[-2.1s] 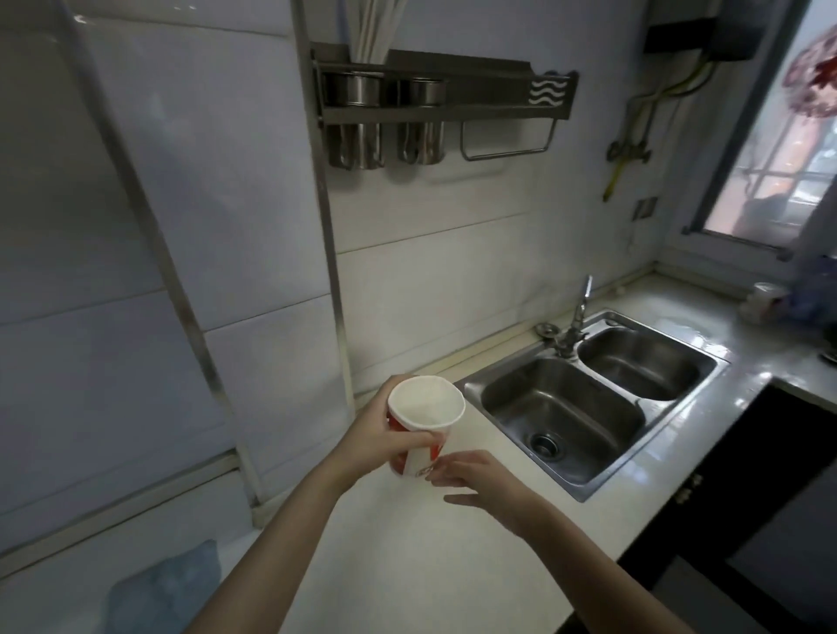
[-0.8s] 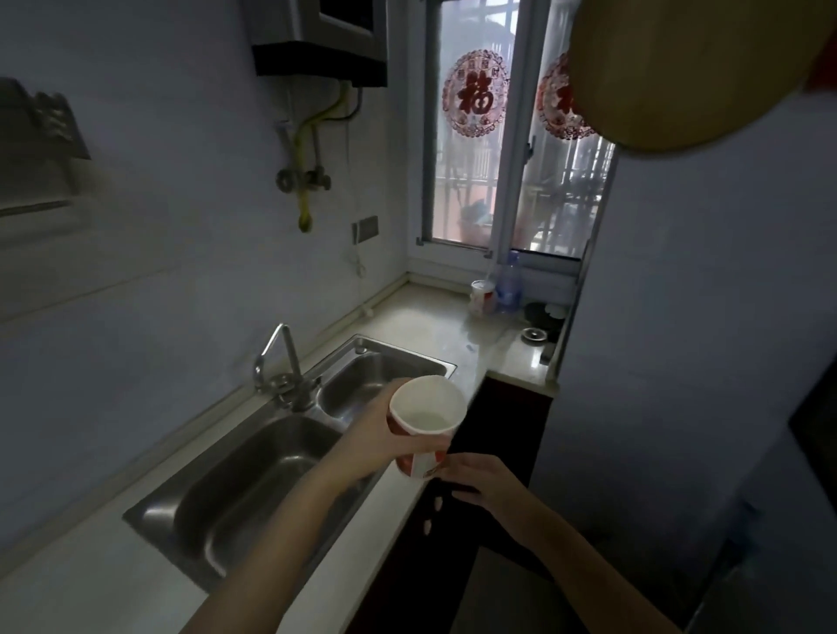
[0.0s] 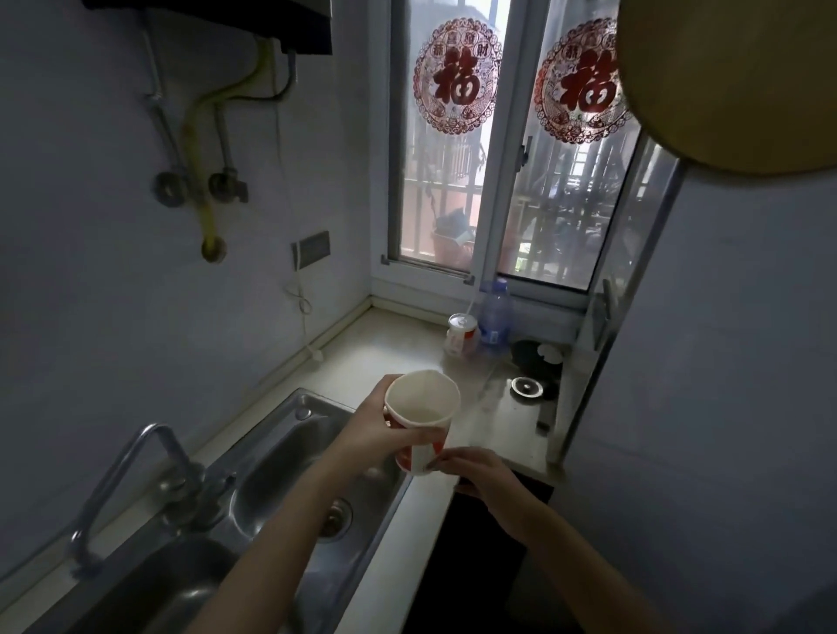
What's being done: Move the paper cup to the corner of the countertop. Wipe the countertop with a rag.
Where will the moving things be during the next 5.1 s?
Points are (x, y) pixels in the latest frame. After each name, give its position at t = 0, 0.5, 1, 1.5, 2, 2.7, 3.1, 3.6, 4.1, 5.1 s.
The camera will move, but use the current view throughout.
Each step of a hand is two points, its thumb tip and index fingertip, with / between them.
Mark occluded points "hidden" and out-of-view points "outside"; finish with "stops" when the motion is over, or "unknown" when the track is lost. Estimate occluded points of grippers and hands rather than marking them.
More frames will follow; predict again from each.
red and white paper cup: (421, 420) (412, 347) (409, 346) (406, 385) (402, 388) (416, 372) (416, 372) (416, 372) hidden hidden
left hand: (438, 439)/(419, 385) (436, 333)/(417, 300) (432, 327)/(417, 302) (431, 365)/(414, 351) (427, 377)/(404, 356) (361, 355)/(341, 326) (250, 425)/(221, 398) outside unknown
right hand: (441, 464)/(431, 463) (432, 353)/(428, 358) (432, 344)/(429, 346) (432, 379)/(427, 378) (436, 382)/(428, 375) (387, 346)/(376, 308) (293, 430)/(275, 379) (68, 614)/(27, 550) outside unknown

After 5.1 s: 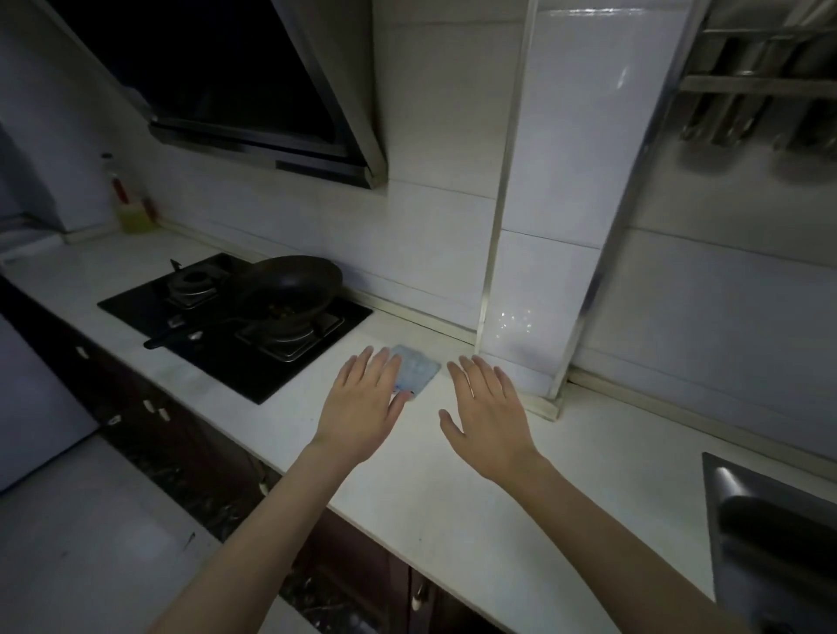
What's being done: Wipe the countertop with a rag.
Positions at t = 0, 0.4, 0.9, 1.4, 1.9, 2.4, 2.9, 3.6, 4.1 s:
blue rag: (409, 371) (409, 371) (409, 371) (409, 371) (407, 375) (412, 380) (411, 382) (401, 401) (372, 420)
left hand: (404, 388)/(396, 353) (355, 347)/(354, 312) (364, 329)/(371, 300) (387, 351)/(397, 328) (400, 364)/(403, 343) (405, 368)/(410, 346) (414, 368)/(413, 345) (419, 396)/(425, 372) (393, 413)/(396, 394)
right hand: (442, 405)/(452, 361) (373, 351)/(394, 316) (378, 329)/(404, 300) (391, 336)/(415, 311) (399, 369)/(418, 351) (396, 380)/(414, 351) (410, 364)/(427, 345) (433, 404)/(448, 384) (469, 439)/(495, 424)

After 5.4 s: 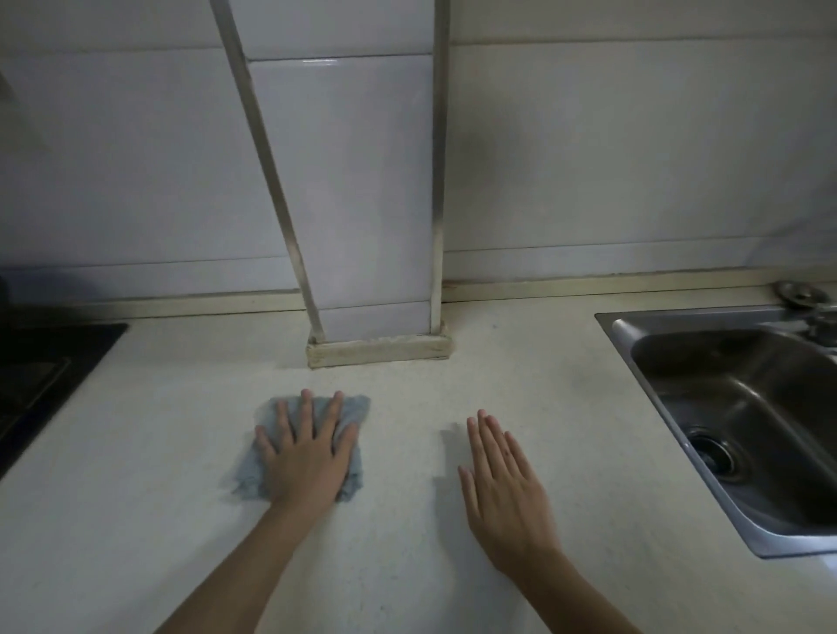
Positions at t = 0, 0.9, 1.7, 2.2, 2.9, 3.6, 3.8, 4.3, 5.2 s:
blue rag: (306, 447) (285, 465) (224, 505) (304, 562) (328, 545) (169, 453) (187, 441) (157, 402) (223, 356)
left hand: (348, 426)/(330, 388) (333, 438)/(303, 404) (274, 479)/(261, 432) (356, 571)/(362, 507) (380, 555)/(385, 495) (217, 434)/(219, 394) (232, 437)/(244, 394) (203, 396)/(205, 355) (259, 355)/(253, 319)
right hand: (469, 466)/(479, 417) (472, 484)/(487, 435) (423, 535)/(434, 476) (429, 534)/(435, 478) (423, 532)/(431, 476) (254, 471)/(275, 423) (253, 463)/(275, 417) (235, 410)/(256, 373) (240, 407)/(263, 377)

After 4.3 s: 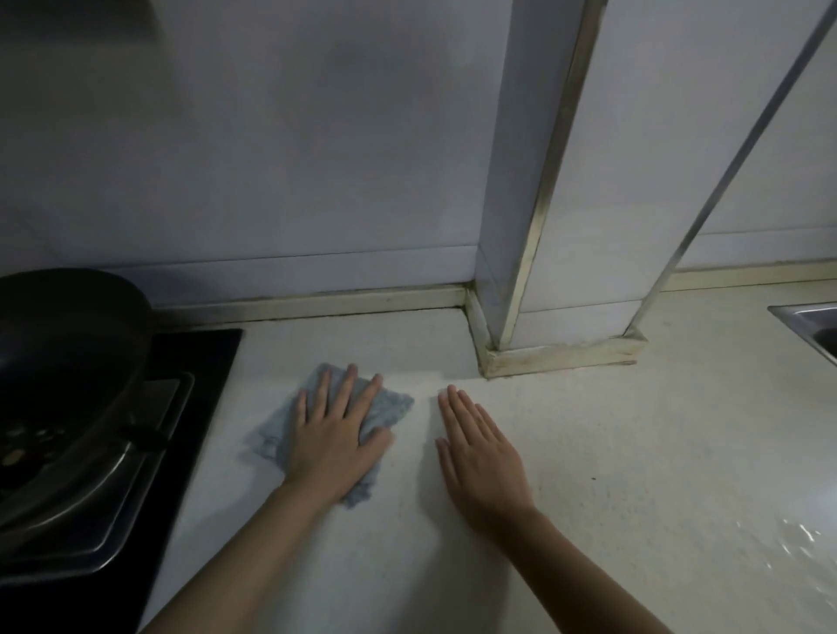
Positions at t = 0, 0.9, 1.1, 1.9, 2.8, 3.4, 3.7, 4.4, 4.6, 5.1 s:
blue rag: (332, 429) (380, 368) (380, 376) (367, 363) (379, 379) (285, 462) (317, 441) (389, 501) (463, 539) (297, 609)
left hand: (386, 420)/(372, 369) (426, 366)/(401, 321) (424, 385)/(410, 335) (412, 355)/(398, 323) (430, 385)/(417, 346) (328, 473)/(319, 416) (370, 447)/(358, 393) (447, 505)/(423, 444) (534, 556)/(505, 484) outside/(340, 552)
right hand: (438, 437)/(447, 390) (439, 432)/(445, 394) (442, 418)/(445, 402) (452, 393)/(453, 357) (453, 393)/(454, 359) (378, 461)/(394, 412) (395, 476)/(400, 428) (499, 508)/(499, 449) (535, 527)/(535, 465) (519, 571)/(513, 495)

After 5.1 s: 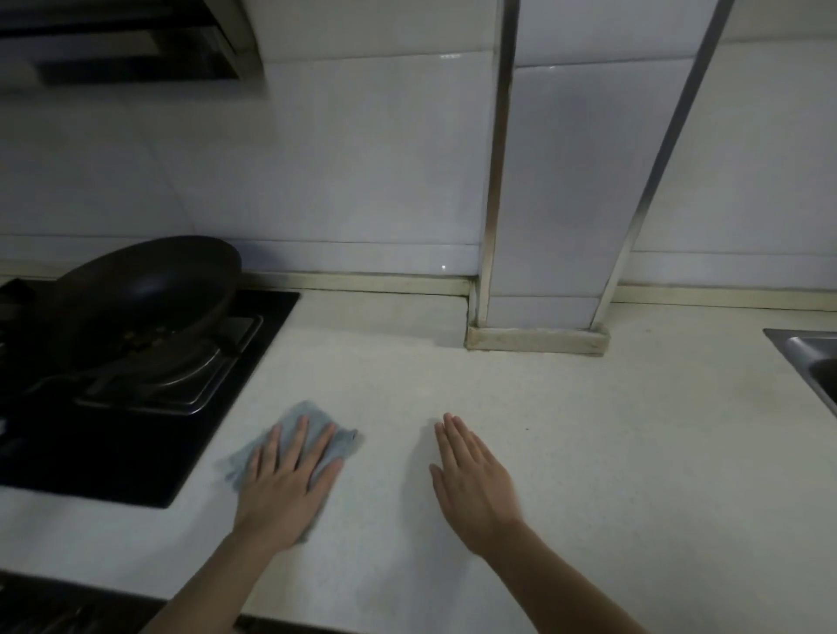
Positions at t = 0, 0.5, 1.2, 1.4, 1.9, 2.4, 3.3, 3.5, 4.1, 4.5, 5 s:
blue rag: (293, 461) (317, 523) (398, 511) (474, 505) (561, 471) (603, 531) (542, 468) (536, 412) (545, 390) (606, 382) (664, 351)
left hand: (321, 517)/(326, 435) (351, 557)/(362, 500) (446, 535)/(447, 479) (526, 537)/(523, 477) (610, 494)/(596, 440) (650, 579)/(639, 517) (584, 497)/(567, 448) (573, 419)/(559, 383) (574, 415)/(571, 378) (643, 406)/(642, 372) (701, 368)/(691, 340)
right hand: (432, 459)/(445, 415) (403, 477)/(419, 432) (510, 535)/(526, 482) (575, 531)/(590, 479) (714, 495)/(713, 447) (706, 500)/(697, 452) (699, 492)/(686, 457) (706, 426)/(701, 388) (649, 385)/(651, 355) (656, 382)/(652, 351) (751, 371)/(757, 343)

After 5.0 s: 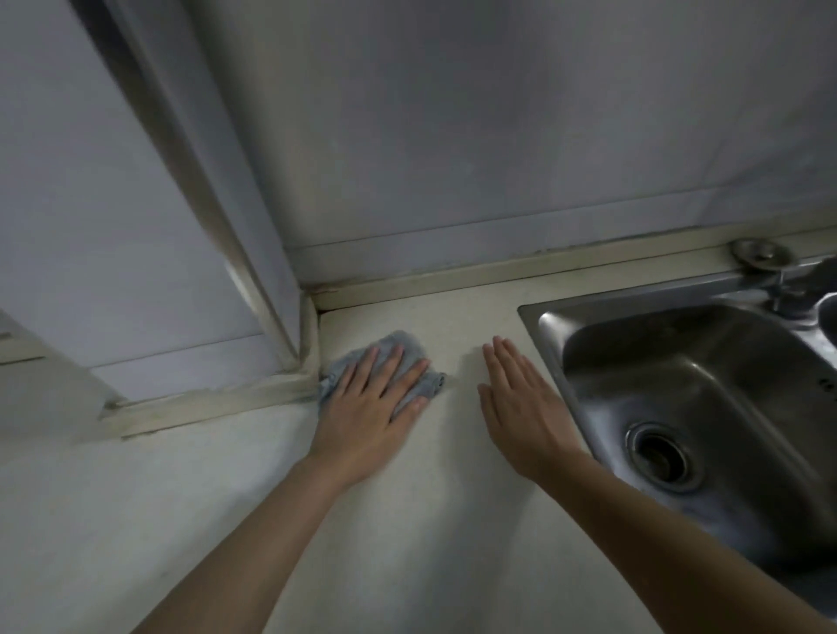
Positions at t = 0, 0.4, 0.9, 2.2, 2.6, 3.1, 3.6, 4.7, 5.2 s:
blue rag: (381, 380) (426, 347) (443, 433) (298, 615) outside outside outside (162, 516) (137, 482)
left hand: (419, 398)/(420, 352) (466, 353)/(462, 315) (495, 450)/(487, 397) outside/(361, 546) outside/(419, 632) outside outside (219, 536)/(221, 470) (182, 513)/(194, 440)
right hand: (482, 383)/(494, 339) (490, 347)/(491, 309) (516, 420)/(517, 369) (484, 606)/(490, 516) (362, 609)/(384, 520) outside/(298, 580) outside/(261, 543) (216, 483)/(226, 411) (191, 461)/(205, 396)

